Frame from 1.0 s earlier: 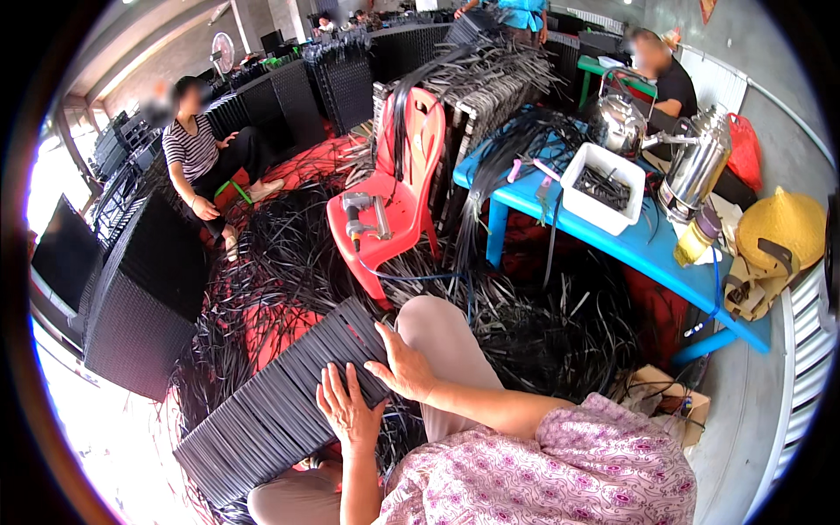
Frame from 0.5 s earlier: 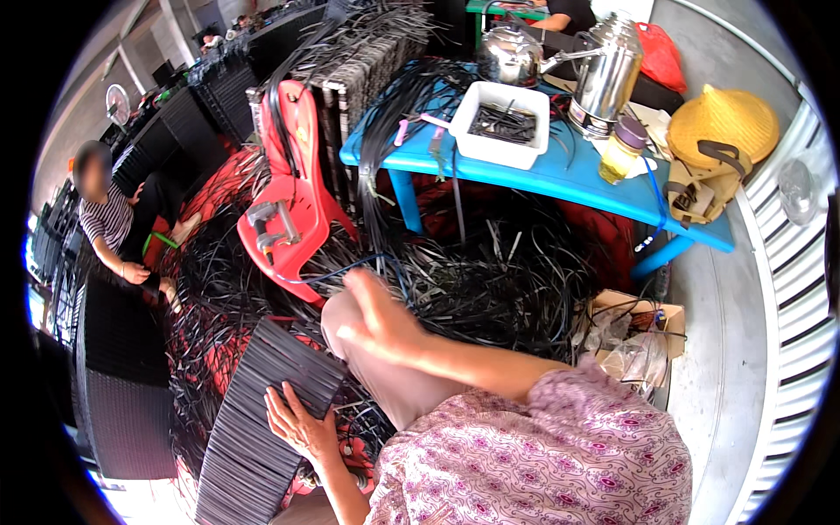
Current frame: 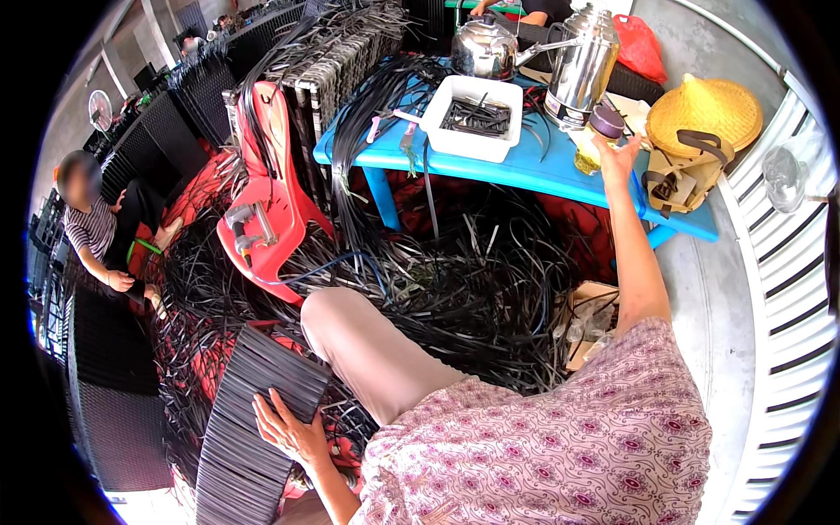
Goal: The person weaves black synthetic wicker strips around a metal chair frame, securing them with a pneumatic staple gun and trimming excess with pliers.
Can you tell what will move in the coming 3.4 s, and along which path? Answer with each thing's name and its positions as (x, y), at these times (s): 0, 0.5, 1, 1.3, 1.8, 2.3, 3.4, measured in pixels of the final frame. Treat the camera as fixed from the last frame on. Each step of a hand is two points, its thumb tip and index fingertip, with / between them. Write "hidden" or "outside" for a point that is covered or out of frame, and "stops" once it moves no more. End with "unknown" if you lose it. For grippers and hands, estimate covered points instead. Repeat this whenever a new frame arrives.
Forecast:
clear glass tea bottle: (593, 148) (591, 145) (496, 194) (394, 328) (367, 344) (417, 371) (495, 479)
purple bottle lid: (606, 122) (603, 119) (512, 146) (381, 284) (280, 328) (344, 332) (359, 341)
left hand: (314, 414)/(268, 393) (319, 417)/(272, 395) (311, 389)/(276, 368) (406, 386)/(311, 275) (269, 381)/(243, 293) (307, 334)/(341, 313) (330, 337)/(374, 323)
right hand: (592, 136)/(637, 133) (582, 141)/(603, 129) (494, 204)/(502, 154) (405, 362)/(370, 268) (393, 399)/(347, 311) (427, 414)/(346, 316) (389, 514)/(350, 496)

